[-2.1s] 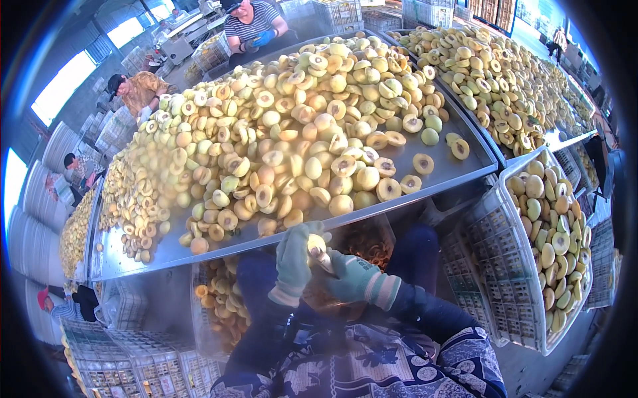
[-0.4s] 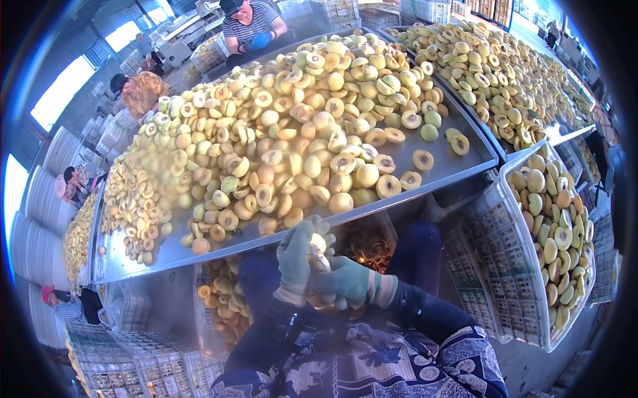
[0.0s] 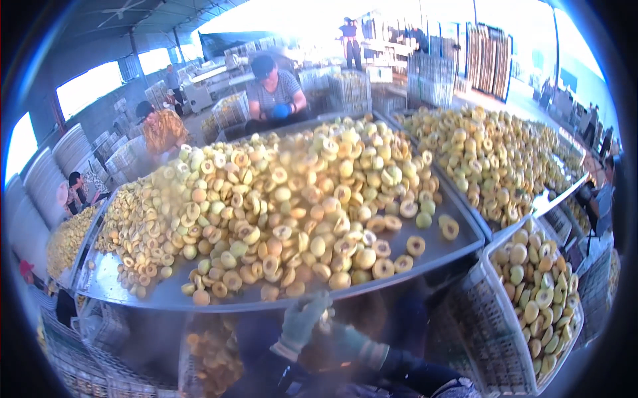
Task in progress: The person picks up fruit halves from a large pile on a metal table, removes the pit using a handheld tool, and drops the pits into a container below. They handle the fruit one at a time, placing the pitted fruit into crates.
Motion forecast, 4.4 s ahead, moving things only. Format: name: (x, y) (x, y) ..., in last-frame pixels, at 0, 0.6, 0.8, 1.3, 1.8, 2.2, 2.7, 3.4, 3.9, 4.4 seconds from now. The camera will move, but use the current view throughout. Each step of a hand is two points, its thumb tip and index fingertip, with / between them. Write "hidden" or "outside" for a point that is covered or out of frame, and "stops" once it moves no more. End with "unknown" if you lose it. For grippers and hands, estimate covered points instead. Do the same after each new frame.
metal pitting tool: (326, 323) (314, 325) (305, 320) hidden hidden hidden (320, 310) (322, 313) (332, 317) (355, 278)
pale yellow peach half: (325, 312) (280, 304) (263, 300) hidden hidden hidden hidden hidden hidden hidden
yellow peach half: hidden hidden hidden hidden (296, 272) (316, 286) (308, 299) (315, 298) (316, 298) hidden
left hand: (325, 301)/(327, 297) (306, 296)/(302, 287) (251, 294)/(251, 289) (273, 268)/(261, 265) (300, 274)/(297, 265) (296, 295)/(304, 285) (309, 303)/(295, 289) (301, 285)/(320, 282) (304, 288)/(309, 279) (229, 291)/(216, 282)
right hand: (321, 333)/(315, 330) (313, 333)/(300, 343) (315, 333)/(304, 344) (333, 321)/(325, 329) (324, 323)/(320, 327) (313, 316)/(314, 304) (316, 324)/(318, 310) (316, 322)/(314, 315) (333, 331)/(323, 343) (347, 293)/(353, 292)

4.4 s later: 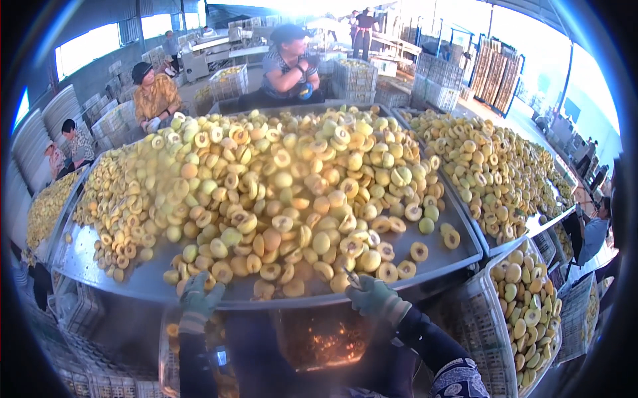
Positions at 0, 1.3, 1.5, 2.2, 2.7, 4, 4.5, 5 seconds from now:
metal pitting tool: (353, 280) hidden hidden (354, 305) (346, 327) (329, 333) (332, 333) (325, 332)
yellow peach half: hidden hidden (321, 257) (325, 311) (324, 319) (325, 322) (330, 318) (322, 319)
left hand: (216, 287)/(200, 274) (283, 260)/(283, 242) (316, 271)/(309, 237) (321, 304)/(324, 290) (312, 313)/(324, 289) (311, 309)/(321, 296) (317, 305)/(326, 297) (312, 302)/(322, 295)
right hand: (344, 295)/(349, 294) (325, 258)/(322, 252) (351, 245)/(348, 249) (342, 313)/(340, 306) (334, 331)/(328, 330) (318, 345)/(320, 334) (317, 347)/(316, 336) (319, 336)/(314, 337)

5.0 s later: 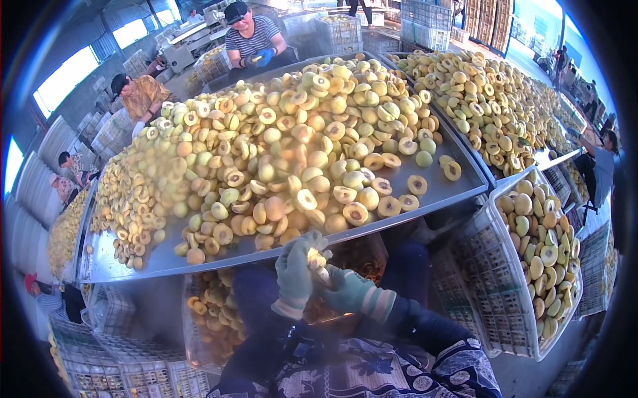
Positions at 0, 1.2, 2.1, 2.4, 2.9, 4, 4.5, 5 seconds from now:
metal pitting tool: (321, 274) (312, 274) (321, 270) (305, 251) (312, 259) (333, 270) (325, 274) (326, 226)
orange-tinted peach half: hidden hidden hidden (267, 231) (306, 247) hidden hidden hidden
left hand: (301, 242)/(312, 234) (302, 241)/(304, 233) (269, 225)/(262, 203) (256, 226)/(270, 208) (287, 237)/(303, 223) (235, 254)/(225, 248) (273, 234)/(265, 227) (288, 260)/(298, 240)
right hand: (314, 277)/(312, 280) (315, 284)/(307, 302) (313, 282)/(314, 288) (298, 263)/(296, 261) (309, 276)/(307, 249) (328, 305)/(324, 297) (319, 288)/(316, 291) (316, 239)/(311, 248)

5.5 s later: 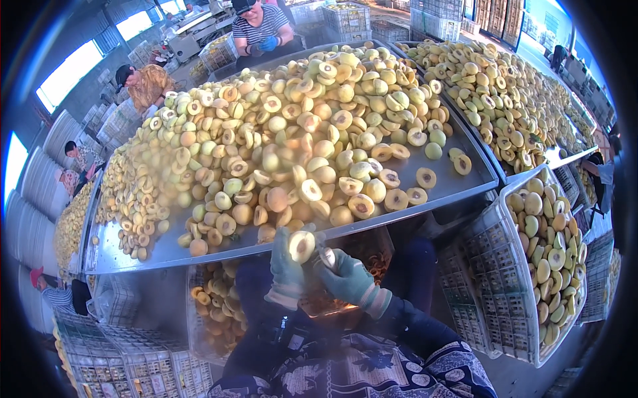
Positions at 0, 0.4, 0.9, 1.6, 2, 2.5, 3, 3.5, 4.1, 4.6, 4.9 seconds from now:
metal pitting tool: (326, 256) (323, 260) (323, 266) (314, 275) (327, 259) (324, 261) (307, 254) (321, 260) (316, 269) (316, 272) (319, 274)
pale yellow peach half: (301, 246) (309, 253) (314, 255) (310, 260) hidden hidden hidden hidden hidden hidden hidden
orange-yellow peach half: (266, 234) (266, 234) (266, 234) (266, 234) (266, 234) (267, 236) (287, 241) (309, 251) (310, 256) (312, 251) (317, 254)
left hand: (286, 231)/(308, 229) (290, 230)/(321, 234) (293, 228)/(322, 238) (299, 239)/(305, 235) (234, 239)/(224, 239) (270, 230)/(255, 228) (268, 223)/(294, 222) (288, 233)/(308, 225) (289, 237)/(306, 230) (295, 230)/(313, 224) (299, 230)/(318, 226)
right hand: (316, 268)/(318, 259) (321, 277)/(323, 257) (320, 283)/(320, 264) (319, 286)/(311, 298) (315, 273)/(314, 280) (314, 274)/(317, 280) (303, 264)/(308, 260) (312, 275)/(318, 267) (310, 286)/(314, 274) (312, 285)/(311, 294) (314, 289)/(313, 300)

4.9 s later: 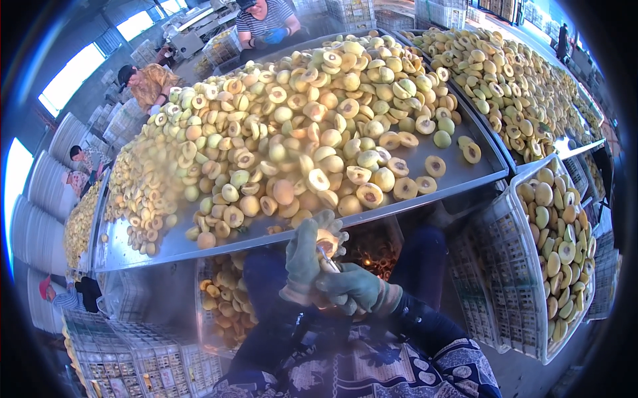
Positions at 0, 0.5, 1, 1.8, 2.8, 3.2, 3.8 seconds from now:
metal pitting tool: (328, 265) (330, 252) (344, 253) (348, 257) (323, 254) (312, 255) (316, 266)
orange-yellow peach half: (325, 244) (280, 238) (214, 261) hidden hidden hidden hidden
yellow peach half: (249, 206) (249, 206) (249, 206) (249, 206) (251, 226) (292, 249) (302, 253)
left hand: (307, 220)/(326, 216) (258, 218)/(282, 209) (196, 252)/(209, 244) (213, 270)/(218, 267) (254, 218)/(255, 220) (275, 229)/(300, 219) (288, 238)/(299, 231)
right hand: (323, 280)/(321, 291) (326, 267)/(321, 275) (335, 268)/(340, 276) (341, 270)/(345, 277) (314, 269)/(317, 268) (303, 266)/(306, 253) (310, 278)/(321, 271)

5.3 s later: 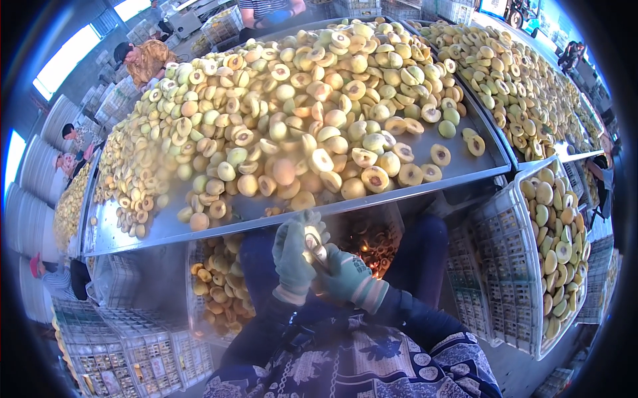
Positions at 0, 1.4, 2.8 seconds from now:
metal pitting tool: (319, 255) (325, 266) (349, 246)
yellow peach half: (312, 240) (323, 248) hidden
left hand: (295, 224)/(306, 216) (315, 234)/(324, 230) (263, 270)/(238, 255)
right hand: (310, 268)/(316, 257) (316, 289)/(313, 285) (351, 264)/(352, 267)

